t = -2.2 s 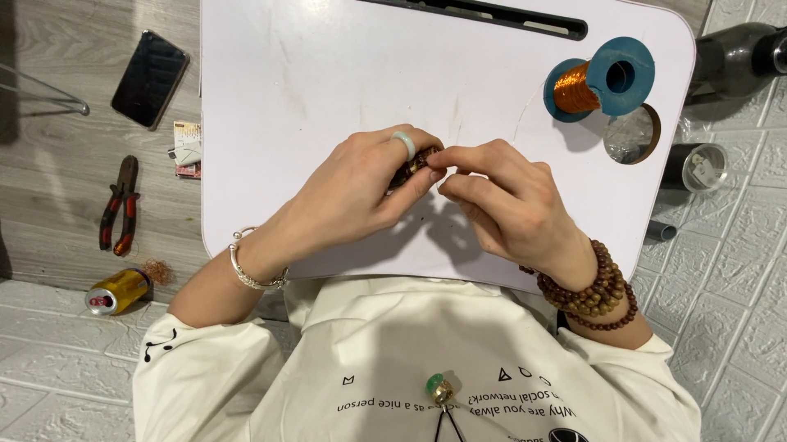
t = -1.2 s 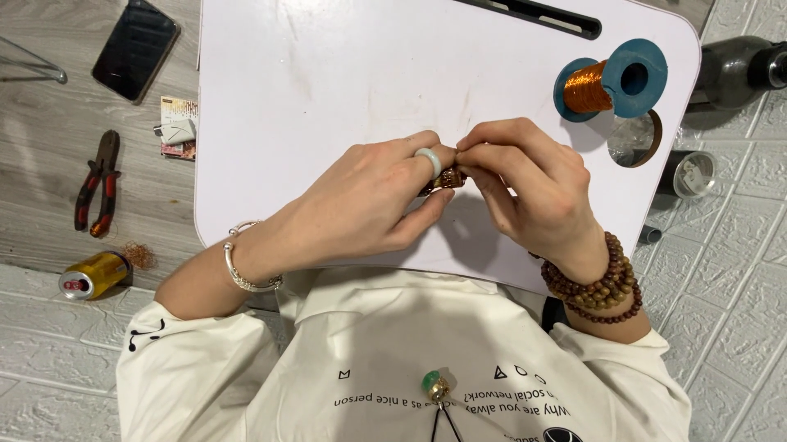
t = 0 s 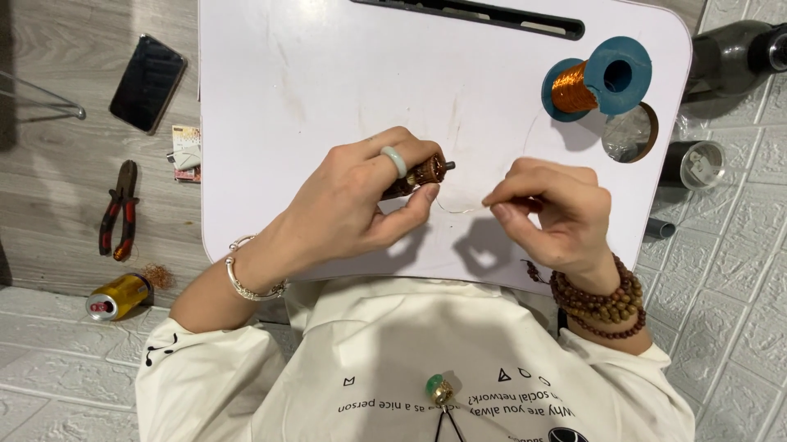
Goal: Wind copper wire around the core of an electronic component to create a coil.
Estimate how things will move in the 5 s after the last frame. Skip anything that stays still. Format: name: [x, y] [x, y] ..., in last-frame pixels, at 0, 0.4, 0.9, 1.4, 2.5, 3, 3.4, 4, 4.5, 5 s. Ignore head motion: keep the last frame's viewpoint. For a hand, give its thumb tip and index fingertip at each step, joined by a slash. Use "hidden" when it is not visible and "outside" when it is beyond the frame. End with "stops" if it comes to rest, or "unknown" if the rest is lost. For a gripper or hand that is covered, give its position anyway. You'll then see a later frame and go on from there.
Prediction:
small motor armature with copper windings: [416, 176] [418, 185] [416, 190] [419, 187] [415, 198] [413, 194] [411, 185] [417, 175] [418, 179] [420, 210]
thin copper wire strand: [467, 210] [528, 138] [515, 146] [492, 169] [446, 165] [449, 175] [448, 184] [448, 181] [449, 180] [440, 172]
left hand: [433, 186]/[440, 157] [438, 196]/[441, 173] [434, 200]/[437, 189] [437, 196]/[433, 183] [431, 203]/[438, 194] [421, 206]/[437, 194] [427, 192]/[434, 180] [434, 183]/[441, 146] [436, 190]/[441, 156] [435, 221]/[439, 199]
right hand: [493, 200]/[490, 199] [575, 122]/[561, 124] [633, 85]/[628, 89] [468, 219]/[451, 127] [456, 146]/[457, 146] [459, 167]/[457, 168] [462, 182]/[458, 182] [461, 183]/[460, 183] [464, 185]/[462, 182] [444, 155]/[450, 152]

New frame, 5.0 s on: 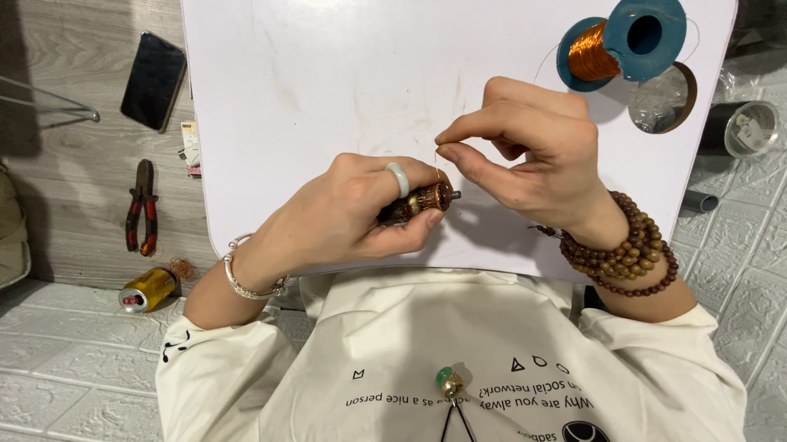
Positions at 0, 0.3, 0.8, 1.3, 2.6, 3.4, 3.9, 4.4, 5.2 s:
small motor armature with copper windings: [417, 203] [410, 198] [412, 179] [422, 173] [421, 203] [418, 208] [414, 201] [414, 204] [406, 196]
thin copper wire strand: [437, 160] [439, 167] [448, 182] [441, 192] [425, 207] [425, 201] [425, 195] [420, 194] [415, 186]
left hand: [433, 214]/[437, 190] [430, 213]/[427, 177] [427, 185]/[437, 156] [429, 175]/[435, 154] [436, 212]/[414, 182] [430, 215]/[412, 187] [429, 210]/[413, 185] [432, 216]/[404, 198] [422, 205]/[401, 192]
right hand: [440, 141]/[446, 138] [442, 156]/[446, 156] [458, 188]/[459, 179] [453, 193]/[452, 189] [440, 207]/[431, 198] [432, 197]/[435, 197] [431, 191]/[437, 194] [424, 195]/[427, 192] [418, 184]/[429, 187]

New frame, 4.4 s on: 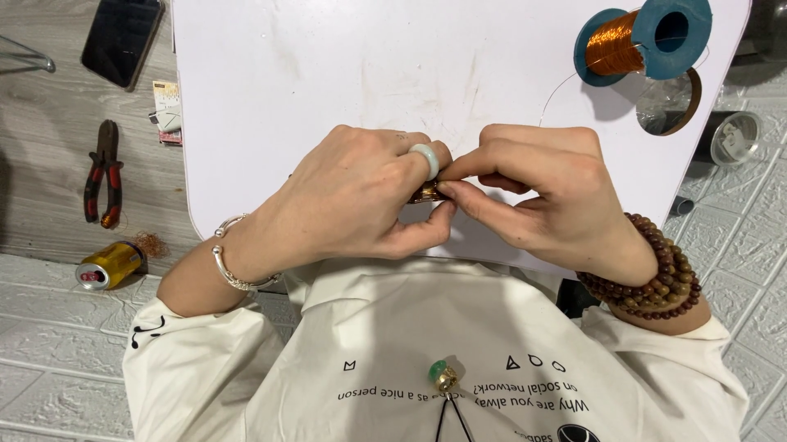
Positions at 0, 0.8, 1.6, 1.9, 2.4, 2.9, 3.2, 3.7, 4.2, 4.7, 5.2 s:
small motor armature with copper windings: [425, 192] [419, 183] [424, 182] [423, 178] [439, 181] [437, 170] [450, 179] [446, 172] [433, 177] [424, 177] [420, 186]
thin copper wire strand: [439, 182] [434, 173] [455, 159] [455, 163] [470, 206] [472, 193] [493, 144] [514, 112] [510, 116] [469, 158] [459, 158]
left hand: [445, 206]/[415, 185] [437, 193]/[414, 178] [441, 196]/[419, 180] [442, 192]/[426, 173] [460, 189]/[468, 165] [459, 178]/[469, 159] [463, 189]/[474, 173] [461, 176]/[475, 185] [464, 190]/[466, 184] [455, 190]/[453, 198] [449, 198]/[449, 206]
right hand: [443, 183]/[446, 180] [437, 171]/[449, 175] [454, 155]/[467, 153] [457, 157]/[469, 157] [483, 210]/[481, 201] [483, 205]/[481, 200] [513, 128]/[514, 128] [557, 56]/[561, 63] [545, 81]/[548, 83] [481, 161]/[472, 160] [468, 152]/[463, 157]

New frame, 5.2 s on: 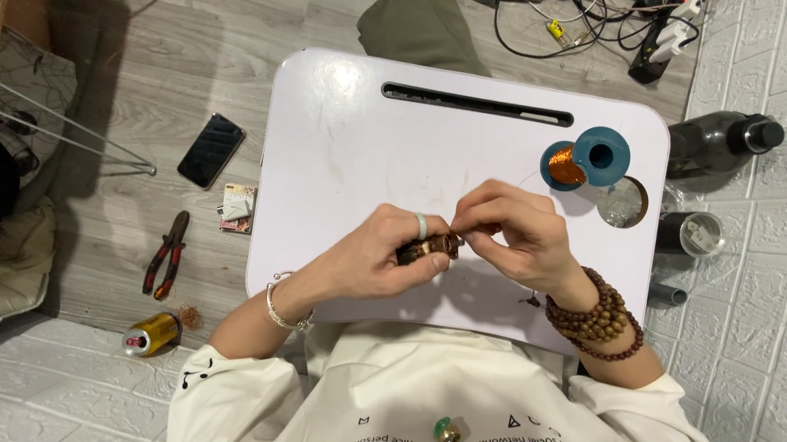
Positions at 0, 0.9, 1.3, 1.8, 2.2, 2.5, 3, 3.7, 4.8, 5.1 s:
small motor armature with copper windings: [427, 248] [441, 207] [452, 202] [460, 163] [457, 153] [454, 154] [465, 146] [464, 158] [483, 137] [479, 131]
thin copper wire strand: [454, 231] [466, 208] [472, 208] [475, 176] [476, 165] [473, 163] [474, 165] [477, 173] [495, 167] [499, 167]
left hand: [447, 255]/[448, 264] [455, 208]/[465, 199] [465, 205]/[476, 183] [473, 168]/[477, 143] [468, 158]/[471, 141] [457, 165]/[466, 145] [459, 157]/[461, 136] [482, 164]/[466, 143] [499, 141]/[501, 130] [499, 130]/[507, 131]
right hand: [460, 227]/[456, 229] [475, 207]/[468, 207] [481, 210]/[475, 209] [485, 180]/[479, 177] [483, 168]/[482, 170] [480, 167]/[477, 165] [481, 167]/[478, 165] [486, 176]/[481, 173] [510, 172]/[503, 168] [517, 171]/[508, 168]

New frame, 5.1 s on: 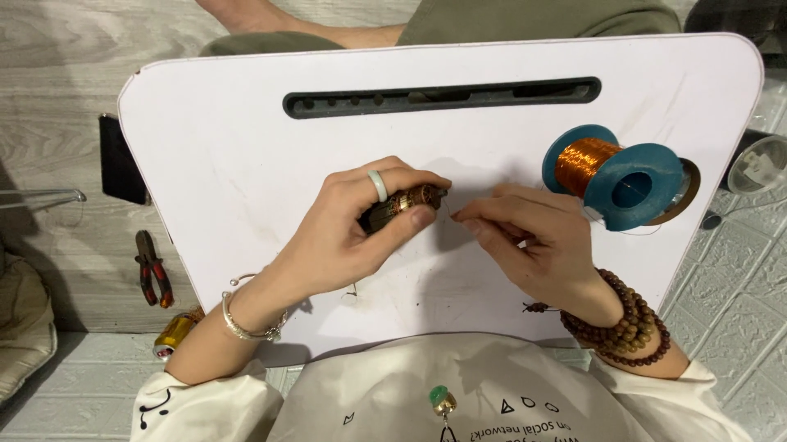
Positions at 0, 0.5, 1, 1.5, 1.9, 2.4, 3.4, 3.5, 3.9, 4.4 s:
small motor armature with copper windings: [403, 205] [409, 196] [411, 213] [398, 215] [401, 220] [398, 222] [393, 233] [390, 235] [394, 247] [385, 236]
thin copper wire strand: [449, 215] [446, 211] [458, 170] [479, 188] [478, 180] [475, 180] [521, 141] [502, 160] [431, 230] [426, 219]
left hand: [429, 209]/[447, 187] [414, 201]/[446, 172] [420, 214]/[439, 220] [406, 222]/[438, 193] [407, 231]/[442, 197] [403, 227]/[433, 217] [400, 241]/[412, 233] [394, 242]/[409, 233] [399, 257]/[402, 258] [395, 242]/[410, 229]
right hand: [473, 218]/[460, 217] [469, 213]/[457, 211] [480, 146]/[477, 155] [530, 160]/[535, 157] [526, 151]/[524, 149] [520, 153]/[521, 150] [460, 236]/[448, 205] [452, 249]/[439, 217] [443, 228]/[440, 223] [436, 222]/[436, 217]

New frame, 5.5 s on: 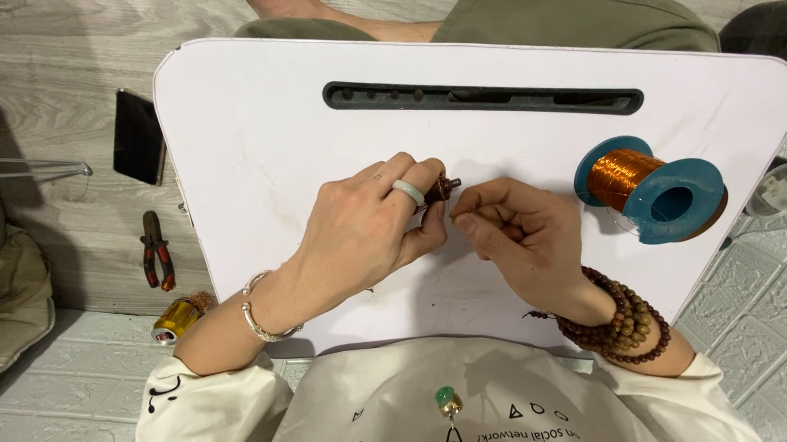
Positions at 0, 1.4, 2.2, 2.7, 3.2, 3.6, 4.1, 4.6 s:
small motor armature with copper windings: [430, 192] [441, 210] [440, 220] [431, 213] [442, 221] [439, 232] [441, 231] [435, 219]
thin copper wire strand: [450, 214] [458, 193] [457, 197] [463, 207] [477, 246] [514, 211] [511, 179] [510, 172]
left hand: [431, 198]/[429, 180] [448, 212]/[445, 199] [444, 227]/[440, 214] [431, 220]/[438, 204] [447, 228]/[454, 210] [455, 241]/[459, 222] [460, 246]/[467, 227] [427, 225]/[459, 216]
right hand: [464, 217]/[457, 213] [462, 198]/[468, 188] [463, 199]/[469, 198] [475, 206]/[470, 202] [492, 247]/[489, 242] [555, 198]/[557, 196] [559, 157]/[546, 144] [569, 129]/[560, 133]

